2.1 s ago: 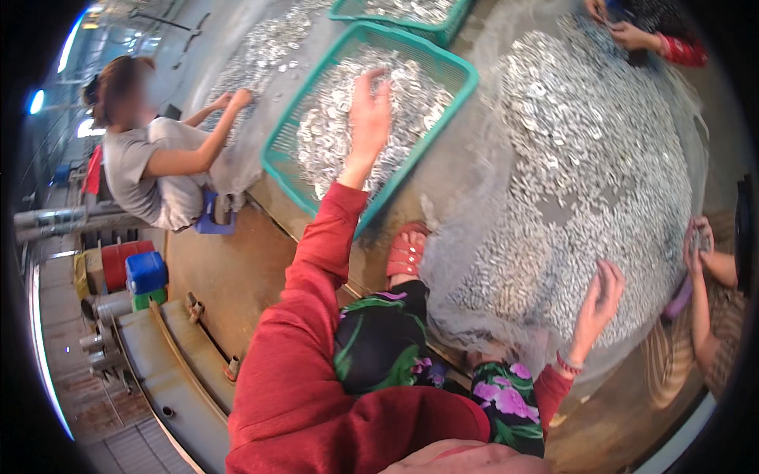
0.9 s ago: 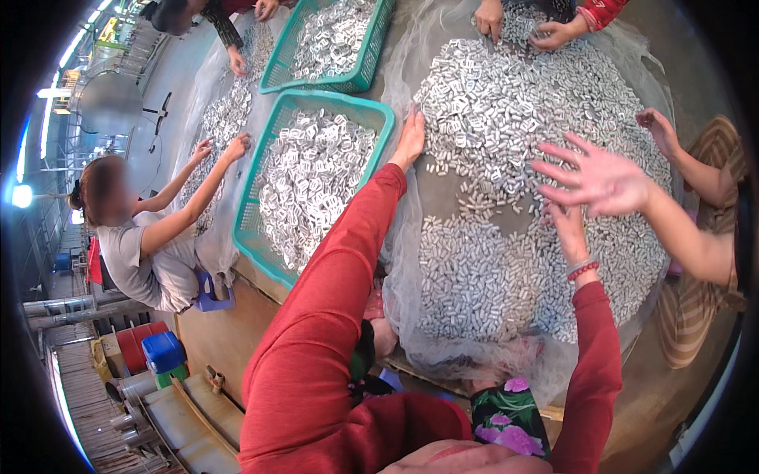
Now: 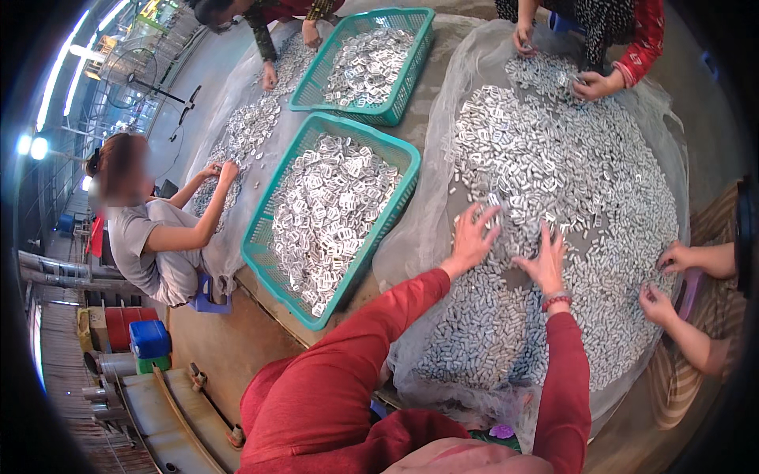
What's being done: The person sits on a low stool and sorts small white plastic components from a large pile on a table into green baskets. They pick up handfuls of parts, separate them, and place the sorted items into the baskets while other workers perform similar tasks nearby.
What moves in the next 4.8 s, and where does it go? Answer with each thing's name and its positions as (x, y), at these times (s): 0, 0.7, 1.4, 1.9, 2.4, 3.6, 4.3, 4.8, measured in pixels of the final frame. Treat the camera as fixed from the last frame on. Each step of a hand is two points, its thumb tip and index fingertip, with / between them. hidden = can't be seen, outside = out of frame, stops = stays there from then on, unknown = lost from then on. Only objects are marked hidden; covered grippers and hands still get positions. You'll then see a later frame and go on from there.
handful of white plastic buckles: (508, 225) (510, 309) (499, 319) (492, 314) (485, 314) (494, 324) (481, 329) (473, 324)
left hand: (497, 230)/(495, 206) (498, 325)/(513, 284) (488, 312)/(503, 303) (481, 315)/(497, 296) (490, 318)/(492, 306) (492, 343)/(498, 323) (486, 340)/(494, 331) (486, 308)/(487, 311)
right hand: (517, 261)/(547, 221) (494, 319)/(498, 302) (517, 339)/(512, 326) (515, 328)/(505, 315) (493, 333)/(487, 331) (504, 333)/(505, 322) (499, 339)/(498, 330) (499, 332)/(497, 324)

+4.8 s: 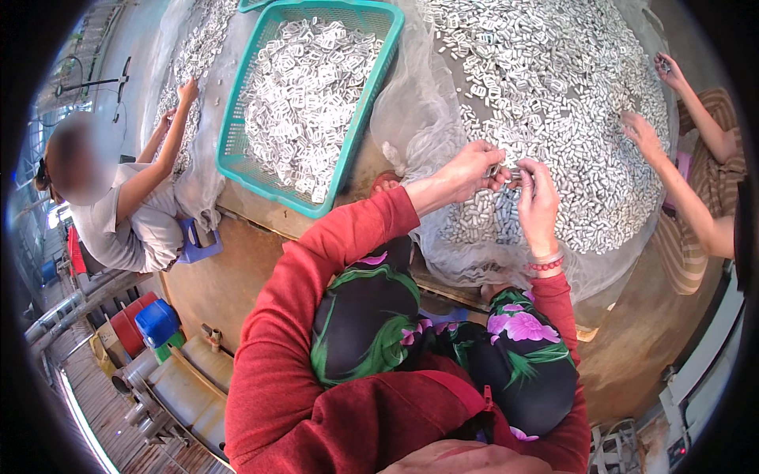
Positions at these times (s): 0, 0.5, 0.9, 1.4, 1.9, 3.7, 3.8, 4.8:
handful of white plastic buckles: (493, 169) (469, 155) (464, 154) (466, 159) (501, 166) (462, 163) (462, 163) hidden
left hand: (504, 150)/(505, 155) (484, 172)/(471, 167) (481, 168)/(471, 163) (477, 173)/(472, 159) (516, 186)/(521, 175) (472, 177)/(462, 164) (467, 178)/(457, 163) (451, 204)/(454, 190)
right hand: (525, 172)/(522, 164) (520, 184)/(525, 177) (543, 168)/(521, 153) (566, 166)/(527, 150) (540, 170)/(514, 164) (503, 183)/(504, 180) (497, 183)/(499, 177) (551, 179)/(538, 180)

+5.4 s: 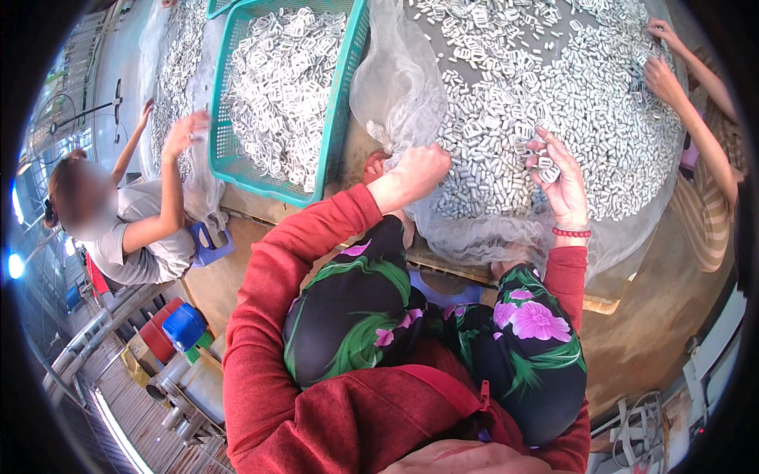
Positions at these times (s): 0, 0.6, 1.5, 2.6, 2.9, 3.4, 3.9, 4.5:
handful of white plastic buckles: hidden hidden (470, 111) (472, 116) (471, 105) (463, 109) (471, 89) (459, 95)
small bunch of white plastic buckles: (544, 166) (538, 153) (547, 170) (563, 174) (565, 174) (562, 154) (555, 150) (545, 176)
left hand: (435, 170)/(437, 161) (460, 158)/(452, 153) (490, 89)/(495, 116) (500, 102)/(495, 117) (483, 112)/(480, 107) (472, 111)/(474, 116) (488, 97)/(492, 87) (479, 82)/(494, 80)
right hand: (555, 145)/(540, 132) (523, 150)/(530, 146) (536, 169)/(538, 167) (575, 166)/(572, 161) (575, 153)/(565, 151) (552, 147)/(556, 135) (539, 146)/(545, 137) (544, 154)/(535, 145)

